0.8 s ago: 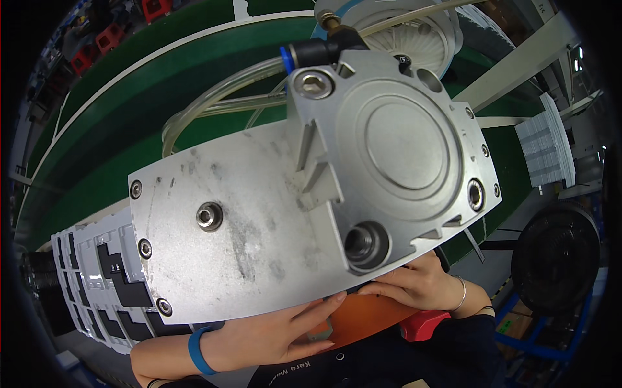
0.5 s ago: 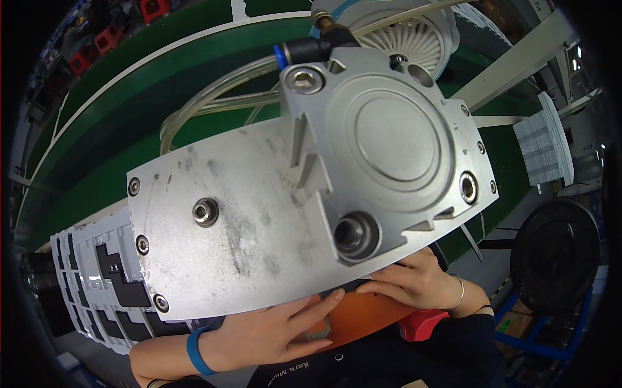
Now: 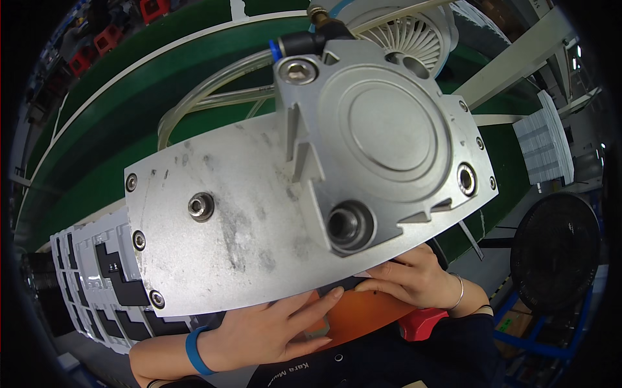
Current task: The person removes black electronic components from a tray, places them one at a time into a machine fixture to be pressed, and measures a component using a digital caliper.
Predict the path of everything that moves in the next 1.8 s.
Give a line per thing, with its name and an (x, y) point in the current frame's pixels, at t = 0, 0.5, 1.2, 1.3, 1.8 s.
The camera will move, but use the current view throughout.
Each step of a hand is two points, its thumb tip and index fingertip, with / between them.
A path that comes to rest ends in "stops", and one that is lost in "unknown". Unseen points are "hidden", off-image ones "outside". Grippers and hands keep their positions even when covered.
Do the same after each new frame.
black L-shaped electronic component: (342, 283) (333, 260) (84, 244) (82, 248) (101, 244)
left hand: (322, 342)/(331, 299) (323, 335)/(333, 291) (68, 249)/(65, 232) (67, 253)/(63, 243) (97, 244)/(95, 233)
right hand: (361, 292)/(357, 270) (359, 283)/(356, 266) (226, 335)/(203, 312) (178, 322)/(166, 301) (139, 276)/(134, 261)

